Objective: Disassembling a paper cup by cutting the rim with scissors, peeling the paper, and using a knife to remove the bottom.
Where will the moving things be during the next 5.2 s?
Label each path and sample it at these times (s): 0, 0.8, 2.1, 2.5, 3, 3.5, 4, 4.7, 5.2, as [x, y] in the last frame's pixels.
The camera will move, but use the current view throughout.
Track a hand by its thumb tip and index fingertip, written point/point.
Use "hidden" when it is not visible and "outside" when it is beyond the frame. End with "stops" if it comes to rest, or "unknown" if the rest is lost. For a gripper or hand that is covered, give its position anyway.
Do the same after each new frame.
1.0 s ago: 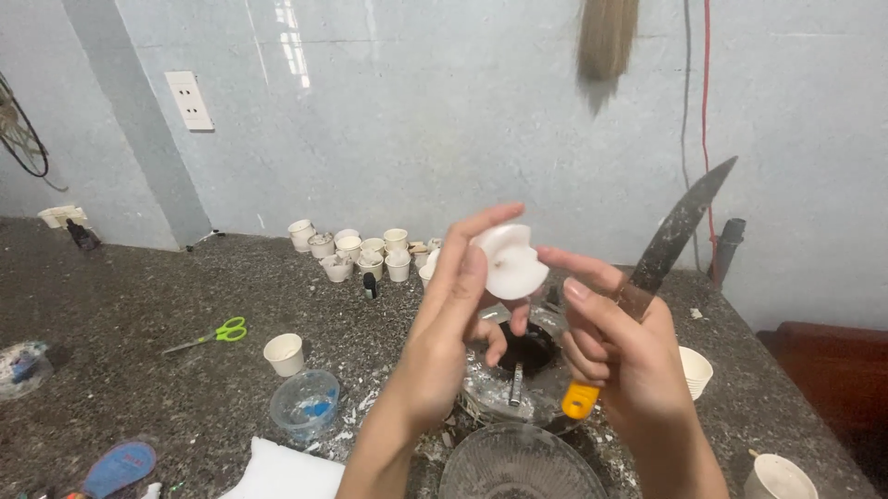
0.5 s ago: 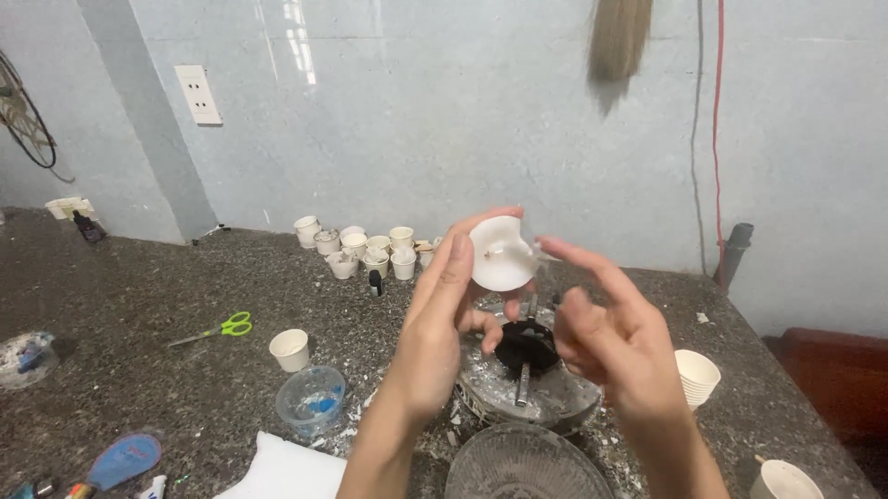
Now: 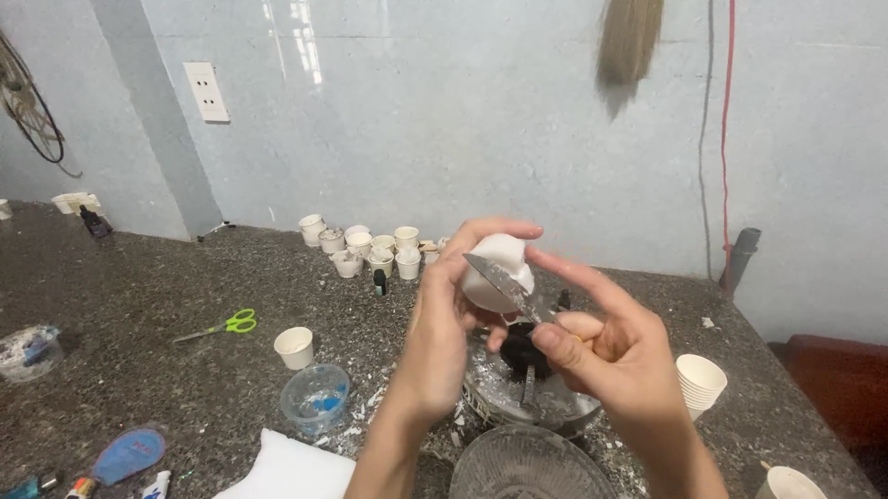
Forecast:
white round wax piece: [497, 272] [502, 284] [507, 291] [488, 279] [495, 288] [502, 291] [509, 297] [468, 280] [466, 291]
knife with yellow handle: [533, 315] [538, 345] [538, 325] [524, 318] [534, 322] [535, 322] [541, 308] [531, 321] [505, 351]
left hand: [459, 249]/[535, 241] [489, 241]/[543, 243] [486, 250]/[548, 268] [462, 246]/[526, 252] [482, 252]/[544, 268] [483, 253]/[544, 266] [488, 265]/[548, 272] [399, 256]/[504, 242] [407, 245]/[507, 275]
right hand: [537, 335]/[533, 256] [534, 361]/[532, 260] [531, 344]/[537, 268] [516, 338]/[514, 260] [531, 342]/[526, 274] [536, 335]/[536, 283] [541, 330]/[545, 287] [538, 339]/[513, 257] [516, 370]/[507, 277]

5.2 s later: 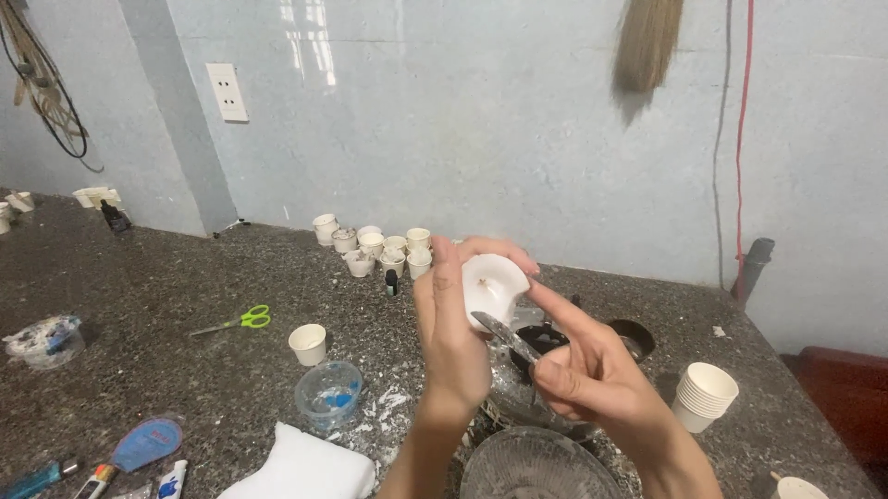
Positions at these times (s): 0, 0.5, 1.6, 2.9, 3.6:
white round wax piece: [493, 288] [499, 291] [507, 284] [550, 283] [554, 275]
knife with yellow handle: [524, 351] [520, 349] [530, 330] [574, 319] [578, 312]
left hand: [438, 242]/[532, 275] [447, 240]/[537, 287] [469, 236]/[538, 275] [574, 336]/[574, 253] [577, 316]/[566, 242]
right hand: [536, 369]/[526, 278] [535, 367]/[528, 280] [530, 345]/[539, 251] [588, 341]/[590, 239] [582, 331]/[592, 251]

